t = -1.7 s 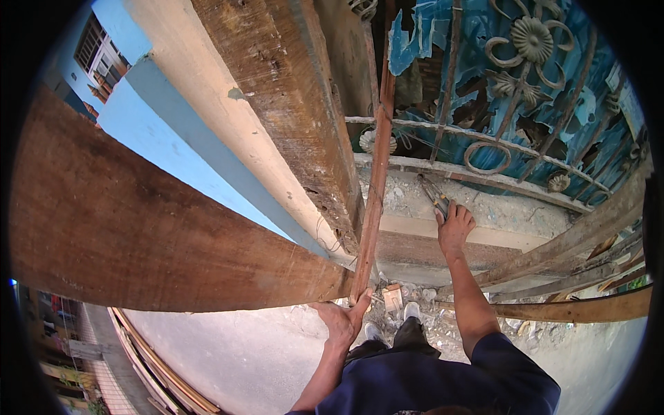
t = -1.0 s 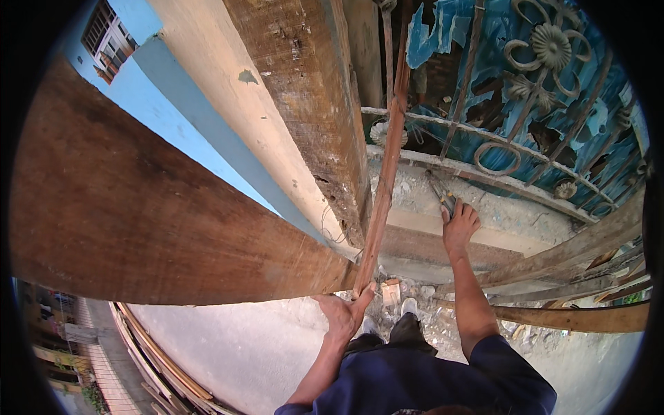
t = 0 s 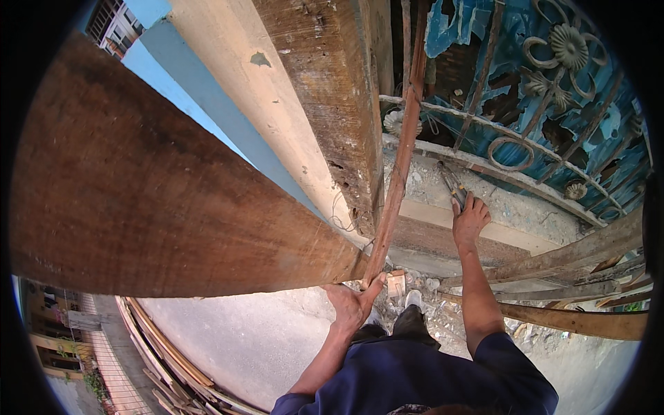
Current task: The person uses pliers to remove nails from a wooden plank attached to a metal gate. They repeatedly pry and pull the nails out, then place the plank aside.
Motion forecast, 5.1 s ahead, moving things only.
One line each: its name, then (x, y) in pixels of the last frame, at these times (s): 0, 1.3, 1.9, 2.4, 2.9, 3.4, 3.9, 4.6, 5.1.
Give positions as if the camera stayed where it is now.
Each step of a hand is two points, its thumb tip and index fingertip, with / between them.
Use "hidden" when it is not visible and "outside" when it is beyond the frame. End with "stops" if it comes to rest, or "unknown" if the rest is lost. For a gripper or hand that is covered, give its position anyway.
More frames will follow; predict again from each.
left hand: (382, 274)/(356, 267) (383, 274)/(353, 267) (381, 275)/(331, 261) (386, 269)/(320, 255) (383, 269)/(316, 255) (383, 270)/(317, 253) (383, 271)/(318, 257) (382, 275)/(315, 268) (381, 275)/(319, 267)

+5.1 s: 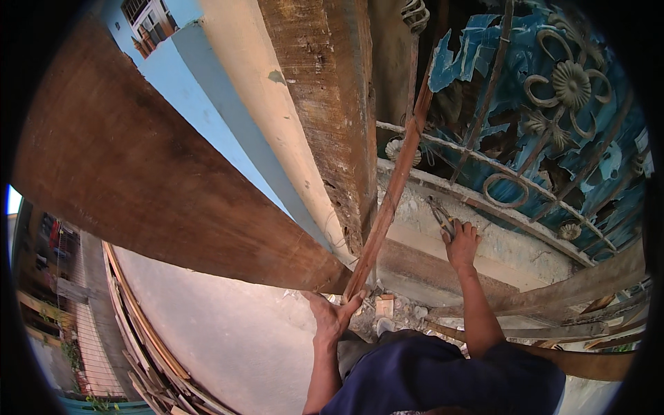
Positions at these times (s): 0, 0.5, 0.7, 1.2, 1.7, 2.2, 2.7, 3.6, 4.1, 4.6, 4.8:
left hand: (364, 293)/(306, 278) (364, 294)/(306, 278) (363, 294)/(309, 278) (364, 295)/(310, 279) (364, 295)/(307, 280) (363, 295)/(310, 280) (362, 294)/(315, 278) (361, 294)/(331, 285) (362, 295)/(315, 281) (362, 294)/(322, 281) (362, 295)/(322, 282)

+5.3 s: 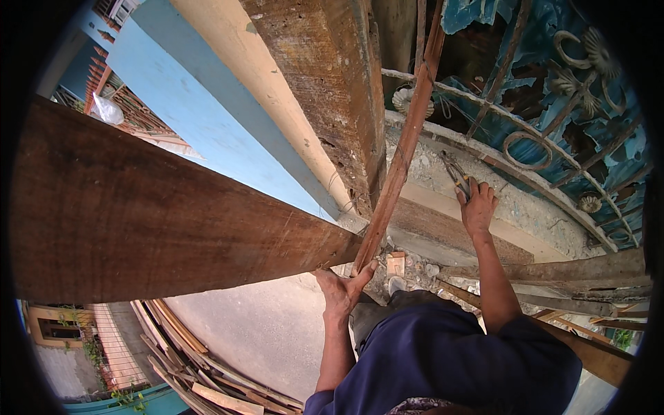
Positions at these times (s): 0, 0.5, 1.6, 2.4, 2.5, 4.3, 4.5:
pointed wooden stick: hidden hidden (422, 257) (422, 257) (422, 257) (399, 272) (398, 269)
left hand: (373, 263)/(330, 250) (374, 264)/(317, 249) (367, 264)/(292, 247) stops

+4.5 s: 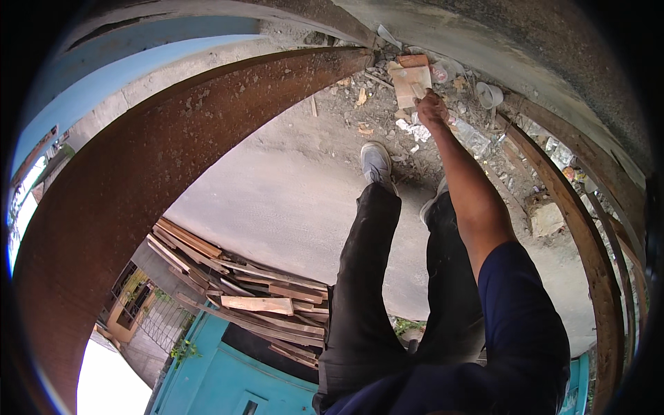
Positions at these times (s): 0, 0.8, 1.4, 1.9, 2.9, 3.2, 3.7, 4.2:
pointed wooden stick: (418, 92) (416, 96) (423, 68) (413, 106) hidden hidden hidden hidden
right hand: (415, 99)/(424, 93) (434, 85)/(434, 82) (423, 75)/(424, 66) (429, 106)/(427, 103) unknown

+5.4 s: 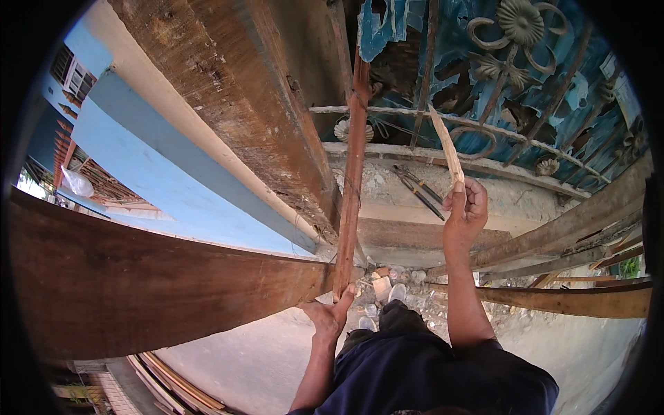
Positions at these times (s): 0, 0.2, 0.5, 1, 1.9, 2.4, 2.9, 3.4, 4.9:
pointed wooden stick: (447, 147) (465, 127) (450, 100) (421, 96) (381, 93) (373, 86) (373, 86) hidden hidden
left hand: (351, 285)/(309, 278) (351, 287)/(295, 280) (350, 286)/(296, 283) (354, 288)/(302, 280) (347, 292)/(295, 287) (343, 300)/(286, 293) (344, 307)/(296, 296) (341, 297)/(287, 288) (348, 289)/(296, 280)
right hand: (459, 186)/(460, 181) (474, 156)/(476, 152) (456, 108)/(462, 101) (441, 88)/(444, 79) (393, 74)/(396, 76) (384, 70)/(390, 78) (381, 69)/(385, 77) (417, 69)/(422, 74) (434, 104)/(438, 101)

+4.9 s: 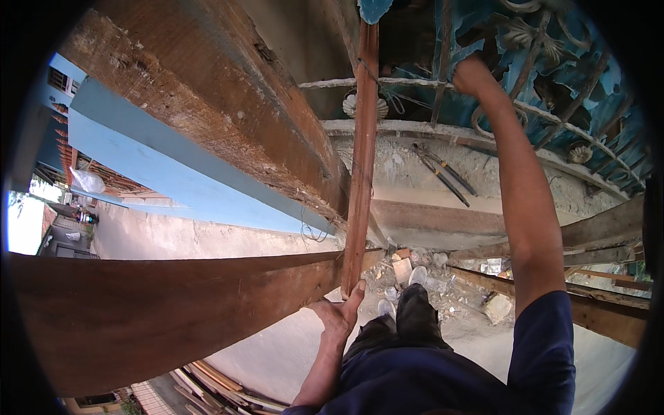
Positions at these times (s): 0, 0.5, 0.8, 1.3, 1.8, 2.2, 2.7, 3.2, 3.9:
left hand: (360, 283)/(305, 273) (368, 277)/(312, 266) (367, 277)/(301, 267) (367, 278)/(306, 267) (363, 284)/(301, 277) (361, 288)/(316, 280) (361, 287)/(308, 281) (362, 292)/(298, 286) (365, 290)/(306, 280)
right hand: (454, 76)/(459, 73) (466, 68)/(467, 65) (448, 56)/(446, 51) (461, 78)/(465, 78) (451, 72)/(451, 69) (457, 73)/(455, 69) (456, 66)/(450, 60) stops

